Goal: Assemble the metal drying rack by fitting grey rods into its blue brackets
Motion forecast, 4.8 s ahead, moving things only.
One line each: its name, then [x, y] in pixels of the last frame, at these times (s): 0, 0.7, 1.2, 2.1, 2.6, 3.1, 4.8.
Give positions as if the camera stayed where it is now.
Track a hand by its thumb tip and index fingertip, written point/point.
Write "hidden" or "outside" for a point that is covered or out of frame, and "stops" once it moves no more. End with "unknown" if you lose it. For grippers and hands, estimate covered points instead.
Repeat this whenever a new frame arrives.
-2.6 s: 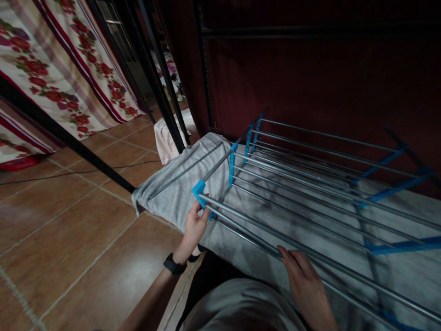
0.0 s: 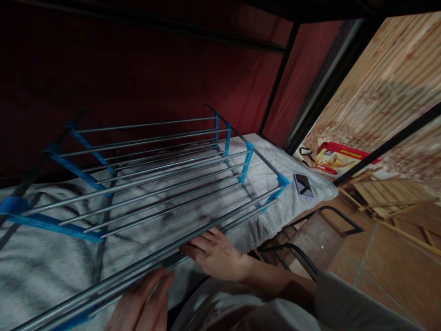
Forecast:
grey metal drying rack with blue brackets: [169, 191] [177, 185] [176, 184] [175, 186] [174, 185] stops
right hand: [190, 260]/[182, 251] [187, 253]/[178, 256] [183, 269]/[176, 257] unknown

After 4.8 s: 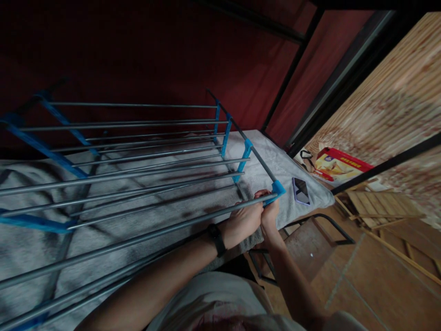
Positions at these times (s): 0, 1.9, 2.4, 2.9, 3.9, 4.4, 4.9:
grey metal drying rack with blue brackets: [160, 182] [167, 196] [161, 196] [159, 187] [161, 182] stops
left hand: [260, 209]/[263, 208] [215, 243]/[220, 226] [215, 255]/[222, 237] [168, 225]/[183, 206] [241, 159]/[244, 160] [241, 153]/[243, 154] [241, 154]/[243, 154]

